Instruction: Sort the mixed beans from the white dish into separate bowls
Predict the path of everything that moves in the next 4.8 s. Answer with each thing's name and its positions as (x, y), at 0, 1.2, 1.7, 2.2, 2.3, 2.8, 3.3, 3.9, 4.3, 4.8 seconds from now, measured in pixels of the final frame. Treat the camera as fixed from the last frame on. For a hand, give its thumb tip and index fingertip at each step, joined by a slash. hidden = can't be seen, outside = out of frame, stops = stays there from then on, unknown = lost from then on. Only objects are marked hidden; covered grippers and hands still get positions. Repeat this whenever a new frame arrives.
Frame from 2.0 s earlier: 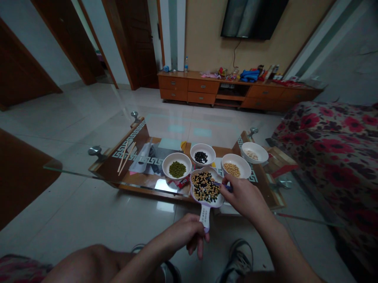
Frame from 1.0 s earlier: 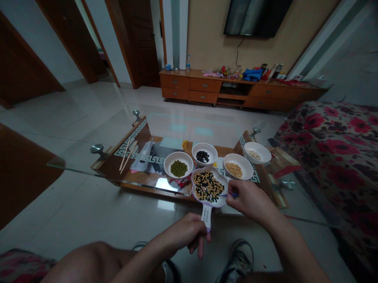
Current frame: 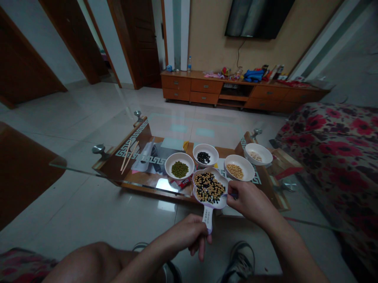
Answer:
blue-purple tweezers: (229, 194) (227, 190) (209, 179) (209, 174) (211, 170) (229, 179) (229, 183) (228, 186) (220, 183) (214, 179)
left hand: (207, 232)/(213, 241) (207, 232)/(213, 241) (207, 232)/(213, 241) (206, 232)/(212, 240) (207, 232)/(213, 240) (208, 231)/(212, 241) (209, 220)/(210, 239) (208, 212)/(208, 237) (208, 213)/(208, 238) (208, 216)/(209, 239)
right hand: (229, 195)/(230, 197) (226, 191)/(227, 194) (206, 178)/(206, 180) (204, 173)/(205, 172) (209, 172)/(210, 171) (228, 180)/(229, 180) (229, 184)/(229, 185) (224, 185)/(223, 191) (219, 183)/(214, 185) (218, 179)/(215, 181)

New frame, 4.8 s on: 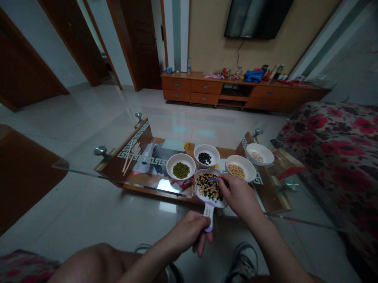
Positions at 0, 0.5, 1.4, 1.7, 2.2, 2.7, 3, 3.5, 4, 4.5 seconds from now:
blue-purple tweezers: (216, 180) (228, 183) (221, 187) (220, 187) (218, 186) (218, 185) (219, 186) (219, 186) (219, 177) (223, 164)
right hand: (220, 180)/(216, 182) (229, 182)/(229, 185) (220, 187)/(223, 187) (220, 188)/(221, 187) (219, 188)/(220, 189) (218, 187)/(220, 188) (219, 188)/(220, 189) (219, 188)/(220, 189) (219, 178)/(220, 180) (222, 166)/(224, 167)

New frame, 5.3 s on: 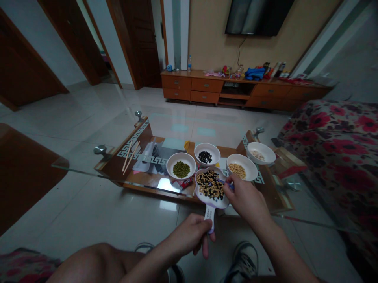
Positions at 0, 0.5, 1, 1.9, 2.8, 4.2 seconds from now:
blue-purple tweezers: (226, 183) (223, 185) (222, 185) (222, 184) (246, 175) (216, 189)
right hand: (226, 184)/(228, 185) (223, 188)/(224, 187) (223, 187)/(223, 186) (223, 187)/(223, 186) (244, 176)/(248, 176) (218, 192)/(218, 192)

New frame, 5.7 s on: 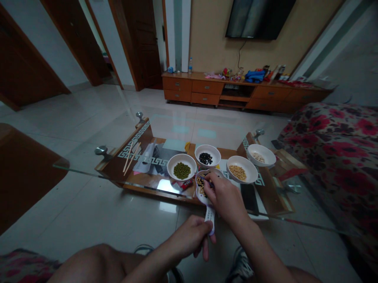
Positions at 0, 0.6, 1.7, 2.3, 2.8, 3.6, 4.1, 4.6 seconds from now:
blue-purple tweezers: (207, 181) (212, 181) (215, 189) (214, 189) (215, 189) (215, 189) (214, 188) (209, 181)
right hand: (207, 183)/(205, 182) (212, 183)/(211, 182) (217, 192)/(217, 192) (217, 192)/(216, 192) (216, 191)/(216, 192) (216, 191)/(216, 192) (216, 190)/(216, 192) (209, 183)/(208, 184)

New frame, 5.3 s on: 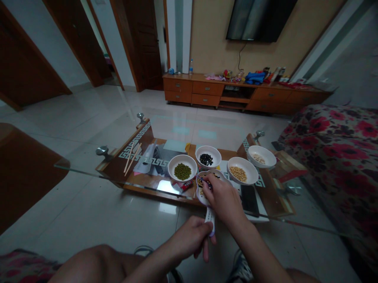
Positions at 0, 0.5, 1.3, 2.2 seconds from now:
blue-purple tweezers: (206, 182) (217, 186) (214, 189) (218, 187)
right hand: (205, 183)/(204, 183) (218, 188)/(218, 189) (215, 192)/(215, 192) (219, 189)/(218, 189)

